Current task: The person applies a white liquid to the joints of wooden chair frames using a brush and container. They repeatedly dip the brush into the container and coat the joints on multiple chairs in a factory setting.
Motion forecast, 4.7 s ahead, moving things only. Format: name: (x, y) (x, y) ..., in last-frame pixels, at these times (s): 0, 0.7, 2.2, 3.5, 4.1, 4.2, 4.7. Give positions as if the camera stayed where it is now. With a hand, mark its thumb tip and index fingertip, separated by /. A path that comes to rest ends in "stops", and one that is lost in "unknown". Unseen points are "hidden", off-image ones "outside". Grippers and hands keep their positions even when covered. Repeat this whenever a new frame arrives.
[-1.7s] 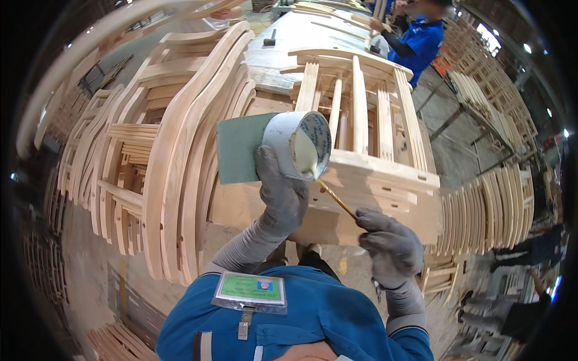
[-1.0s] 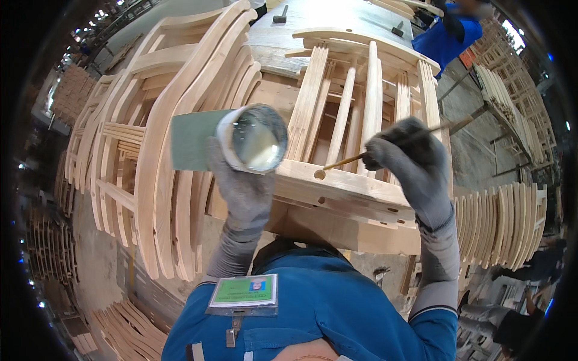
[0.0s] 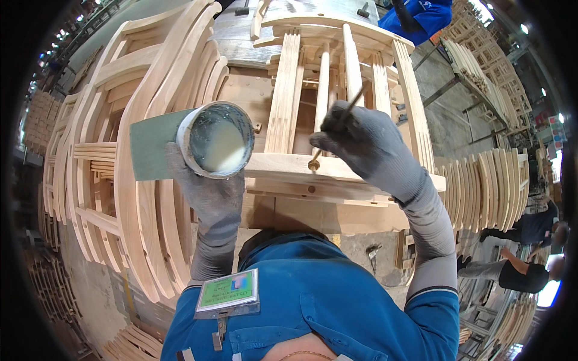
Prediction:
white glue cup: (216, 140) (263, 123) (192, 114) (309, 108) (334, 104) (341, 111) (345, 104)
thin wooden-handled brush: (339, 125) (342, 188) outside (403, 115) (398, 178) (411, 175) (399, 172)
green sandpaper sheet: (158, 145) (202, 141) (147, 121) (248, 87) (269, 89) (272, 88) (286, 88)
left hand: (168, 152)/(195, 121) (216, 141)/(247, 108) (156, 124)/(176, 99) (259, 88)/(304, 78) (282, 93)/(318, 77) (283, 94)/(325, 81) (303, 94)/(332, 84)
right hand: (318, 142)/(331, 135) (354, 222)/(358, 207) outside (377, 114)/(384, 97) (406, 208)/(422, 197) (409, 194)/(427, 182) (404, 192)/(417, 178)

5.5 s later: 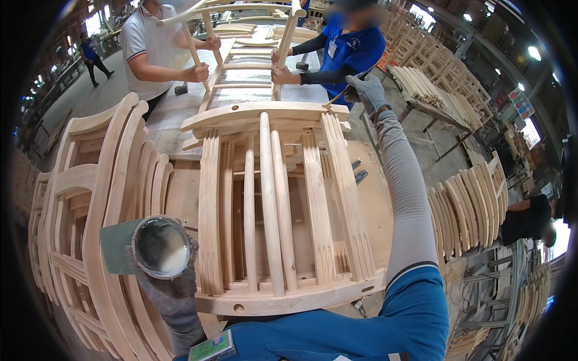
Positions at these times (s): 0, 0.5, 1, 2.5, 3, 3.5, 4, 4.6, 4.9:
white glue cup: (162, 247) (161, 246) (163, 247) (293, 309) (264, 287) (251, 286) (245, 292) (252, 298) (312, 310)
thin wooden-handled brush: (352, 85) (351, 80) (335, 77) (345, 355) (423, 285) (413, 276) (402, 279) (422, 283) (433, 287)
green sandpaper sheet: (120, 246) (119, 244) (121, 245) (224, 296) (203, 278) (190, 279) (185, 286) (192, 299) (259, 308)
left hand: (131, 256)/(144, 227) (129, 252)/(143, 225) (131, 253)/(147, 225) (235, 305)/(282, 284) (214, 285)/(243, 263) (204, 286)/(230, 261) (207, 299)/(217, 267) (214, 309)/(221, 276) (271, 319)/(292, 286)
right hand: (346, 74)/(349, 80) (343, 75)/(349, 78) (324, 79)/(329, 81) outside (423, 283)/(422, 278) (406, 275)/(407, 272) (382, 287)/(389, 280) (420, 278)/(421, 274) (438, 283)/(438, 281)

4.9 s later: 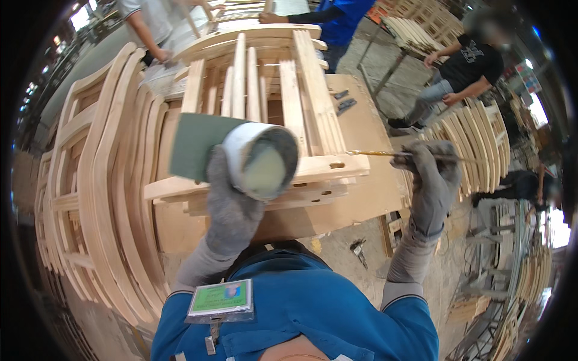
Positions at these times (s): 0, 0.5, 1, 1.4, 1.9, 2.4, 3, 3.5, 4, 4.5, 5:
white glue cup: (261, 161) (210, 195) (115, 314) (108, 341) (99, 340) (104, 333) (105, 335) (104, 335) (101, 337) (101, 342) (95, 326)
thin wooden-handled brush: (411, 155) (276, 196) (128, 310) (123, 352) (119, 350) (85, 289) (84, 280) (84, 283) (94, 335) outside (85, 325)
green sandpaper sheet: (202, 147) (162, 191) (103, 325) (113, 358) (98, 350) (100, 345) (102, 347) (101, 347) (99, 347) (106, 357) (98, 340)
left hand: (213, 160)/(240, 130) (168, 196)/(196, 170) (133, 327)/(106, 312) (123, 340)/(106, 355) (112, 346)/(96, 344) (113, 336)/(98, 338) (115, 338)/(101, 341) (114, 338)/(100, 341) (111, 341)/(96, 338) (114, 342)/(102, 354) (105, 329)/(94, 334)
right hand: (416, 149)/(416, 148) (268, 199)/(279, 194) (132, 315)/(124, 307) (132, 357)/(122, 354) (125, 354)/(118, 350) (85, 291)/(85, 287) (86, 285)/(88, 282) (88, 289)/(88, 284) (97, 337)/(91, 331) outside (85, 326)/(81, 321)

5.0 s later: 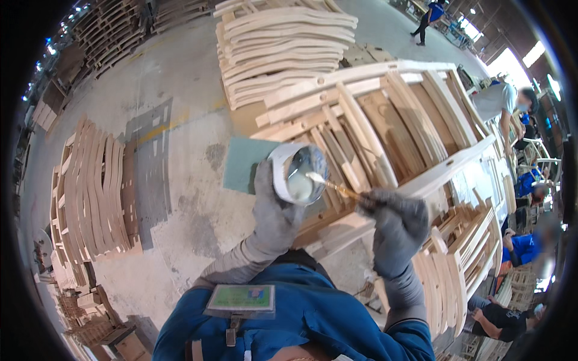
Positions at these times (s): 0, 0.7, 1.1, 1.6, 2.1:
white glue cup: (298, 174) (234, 170) (228, 166) (188, 117) (223, 84)
thin wooden-handled brush: (366, 199) (334, 51) (327, 53) (336, 53) (333, 57)
green sandpaper sheet: (248, 164) (192, 171) (187, 164) (155, 108) (194, 68)
left hand: (305, 200)/(265, 160) (208, 172)/(215, 155) (240, 180)/(208, 155) (199, 133)/(169, 105) (228, 104)/(208, 69)
right hand: (375, 209)/(378, 197) (324, 55)/(331, 56) (321, 57)/(326, 54) (325, 57)/(332, 55) (321, 61)/(330, 61)

